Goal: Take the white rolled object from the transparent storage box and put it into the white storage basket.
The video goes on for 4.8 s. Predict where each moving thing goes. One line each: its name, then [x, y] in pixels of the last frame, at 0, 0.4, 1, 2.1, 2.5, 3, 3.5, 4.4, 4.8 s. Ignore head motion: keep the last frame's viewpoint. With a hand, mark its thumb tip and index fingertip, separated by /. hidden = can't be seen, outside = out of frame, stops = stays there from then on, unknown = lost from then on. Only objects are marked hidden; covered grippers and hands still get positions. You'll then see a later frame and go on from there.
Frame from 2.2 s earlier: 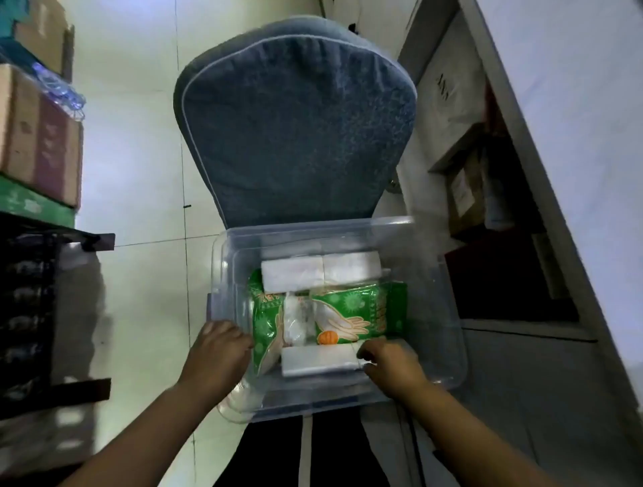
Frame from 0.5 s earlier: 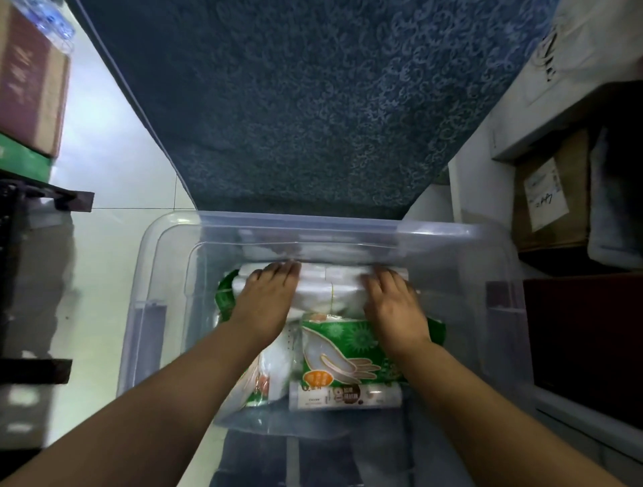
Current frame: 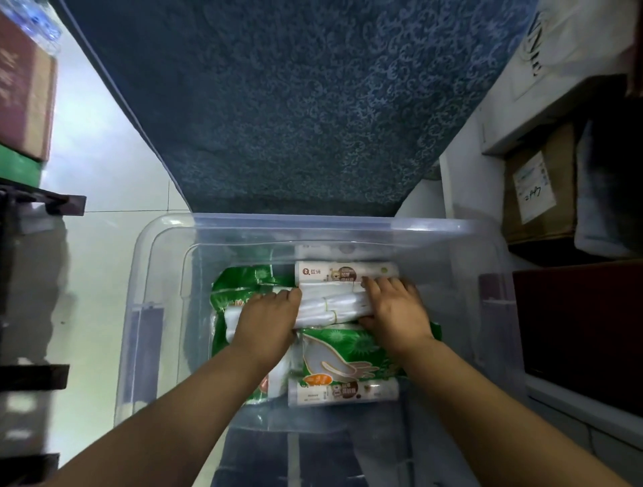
white banded bundle of plastic bags: [327, 313] [343, 318] hidden hidden hidden outside stops
left hand: [286, 326]/[296, 296] [259, 337]/[267, 315] unknown
right hand: [359, 318]/[363, 284] [422, 327]/[494, 286] unknown

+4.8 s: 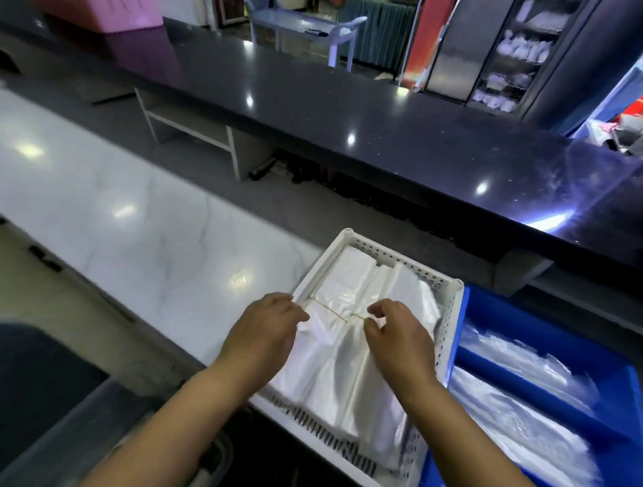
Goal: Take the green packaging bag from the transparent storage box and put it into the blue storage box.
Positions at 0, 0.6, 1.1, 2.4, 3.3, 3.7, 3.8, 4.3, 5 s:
green pack of disposable gloves: hidden [150, 482] [150, 482] [122, 480] outside outside outside [226, 293] [376, 305]
green pack of disposable gloves: hidden hidden hidden hidden outside [49, 443] [61, 439] [373, 419] [466, 393]
left hand: [283, 340]/[302, 326] outside outside outside outside outside outside [174, 362]/[165, 362] [381, 351]/[381, 358]
right hand: [370, 314]/[371, 304] [104, 381]/[111, 377] outside outside outside/[110, 486] [69, 448]/[63, 438] [77, 438]/[77, 428] [395, 411]/[393, 411] [526, 399]/[532, 415]

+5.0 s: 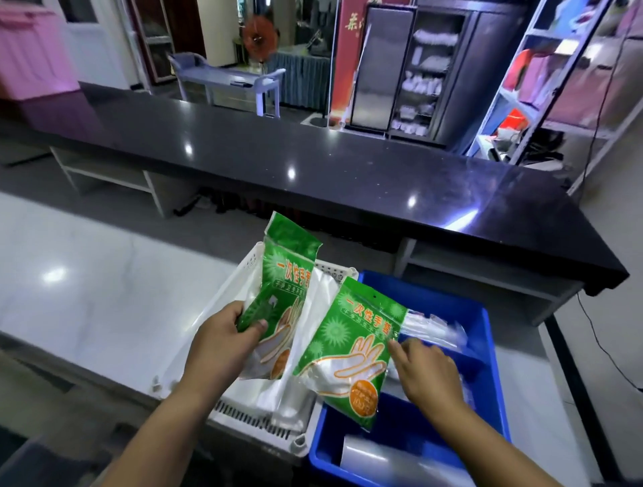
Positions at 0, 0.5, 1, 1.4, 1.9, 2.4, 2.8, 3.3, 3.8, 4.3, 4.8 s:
green pack of disposable gloves: [278, 299] [291, 278] [309, 249] [336, 235] [353, 243] [476, 245] [483, 249] [486, 200] [417, 293] [404, 293] [411, 288]
green pack of disposable gloves: [352, 351] [362, 337] [359, 274] [377, 271] [393, 290] [528, 293] [539, 297] [487, 255] [413, 308] [407, 308] [427, 296]
bunch of clear plastic gloves: [432, 329] [432, 329] [432, 329] [430, 328] [427, 326] [424, 324] [426, 331] [428, 320] [421, 362] [427, 362] [450, 255]
left hand: [261, 323]/[258, 327] [277, 289]/[275, 290] [312, 257]/[332, 266] [353, 285]/[353, 268] [375, 257]/[379, 266] [406, 306]/[406, 303] [405, 332]/[404, 312] [388, 333]/[401, 317] [361, 378]/[376, 360] [362, 379]/[377, 359] [398, 268]/[405, 259]
right hand: [390, 342]/[402, 355] [391, 326]/[394, 327] [388, 279]/[391, 277] [385, 275]/[380, 284] [388, 294]/[399, 297] [525, 315]/[542, 296] [539, 322]/[555, 303] [498, 278]/[514, 259] [432, 318]/[427, 294] [413, 304]/[411, 271] [494, 229]/[486, 221]

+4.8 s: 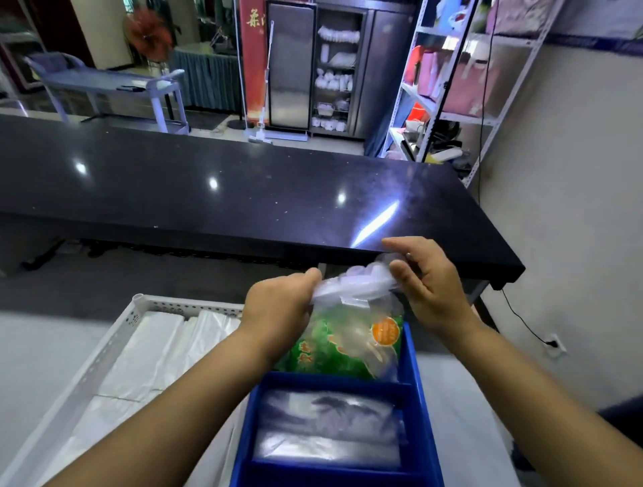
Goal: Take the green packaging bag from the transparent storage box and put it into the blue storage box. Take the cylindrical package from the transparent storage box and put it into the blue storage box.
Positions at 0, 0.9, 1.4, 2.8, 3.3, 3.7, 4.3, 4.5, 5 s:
green pack of disposable gloves: [324, 320] [335, 307] [335, 307] [335, 307] [335, 307] [335, 307] hidden hidden hidden
bunch of clear plastic gloves: [352, 289] [337, 354] [344, 361] [343, 364] [343, 364] [318, 362] stops
left hand: [300, 309]/[304, 299] [321, 349]/[319, 319] [327, 343]/[337, 339] [319, 371]/[321, 368] [314, 358]/[317, 352] [262, 360]/[267, 353] outside unknown
right hand: [390, 256]/[385, 242] [364, 358]/[365, 356] [373, 359]/[364, 338] [368, 374]/[365, 367] [379, 350]/[364, 350] [348, 346]/[337, 348] outside outside outside

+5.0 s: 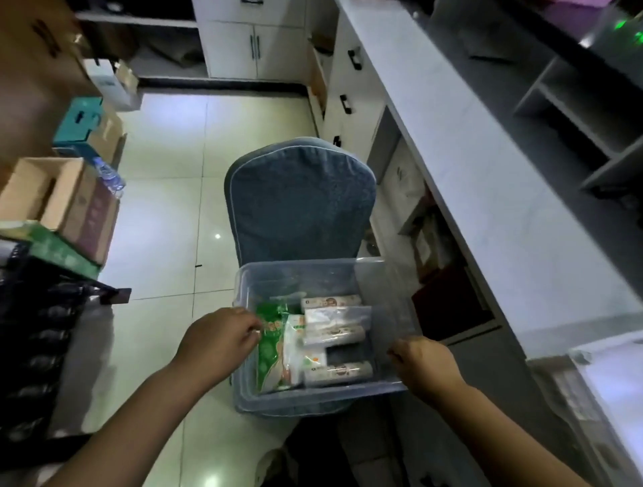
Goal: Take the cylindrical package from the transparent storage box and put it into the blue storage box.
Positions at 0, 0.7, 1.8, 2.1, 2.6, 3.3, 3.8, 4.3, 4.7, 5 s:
cylindrical roll with printed label: [335, 336] [321, 322] [277, 296] [269, 306] [278, 299] [451, 316] outside outside outside outside
cylindrical roll with printed label: [339, 374] [339, 374] [339, 374] [330, 372] [339, 344] [529, 409] outside outside outside outside
left hand: [259, 329]/[264, 326] [267, 321]/[270, 318] [273, 305]/[261, 291] [265, 316]/[253, 300] [270, 309]/[258, 291] [411, 306]/[404, 281] outside outside outside outside
right hand: [389, 350]/[391, 356] [339, 325]/[335, 323] [328, 339]/[327, 327] [341, 372]/[336, 358] [350, 352]/[350, 337] [515, 452]/[546, 416] outside outside outside outside

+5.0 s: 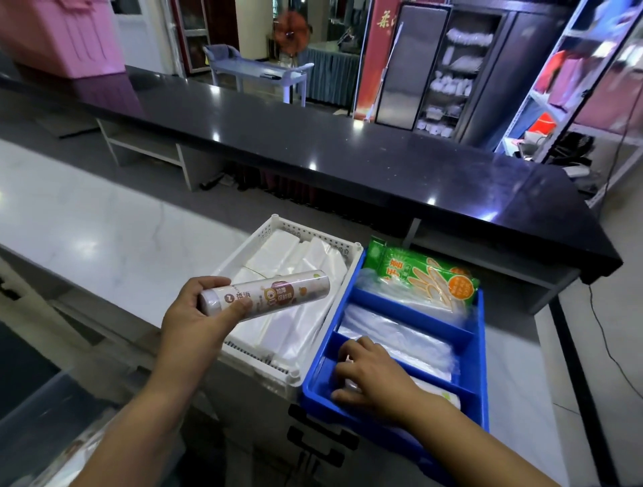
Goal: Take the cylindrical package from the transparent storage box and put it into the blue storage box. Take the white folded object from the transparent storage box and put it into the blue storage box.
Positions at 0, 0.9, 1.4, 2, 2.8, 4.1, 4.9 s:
cylindrical roll with printed label: [265, 293] [403, 371] [397, 406] [387, 405] [387, 405] hidden hidden
plain roll of clear film: [387, 407] [515, 366] [509, 367] [398, 337] [377, 380] hidden hidden
left hand: [245, 300]/[230, 284] [367, 373]/[368, 347] [366, 395]/[366, 369] [328, 310]/[332, 306] [295, 324]/[303, 320] outside outside
right hand: [330, 392]/[335, 377] [507, 328]/[532, 303] [504, 332]/[532, 305] [371, 350]/[384, 305] [345, 354]/[344, 327] outside/[7, 448] [78, 446]/[69, 436]

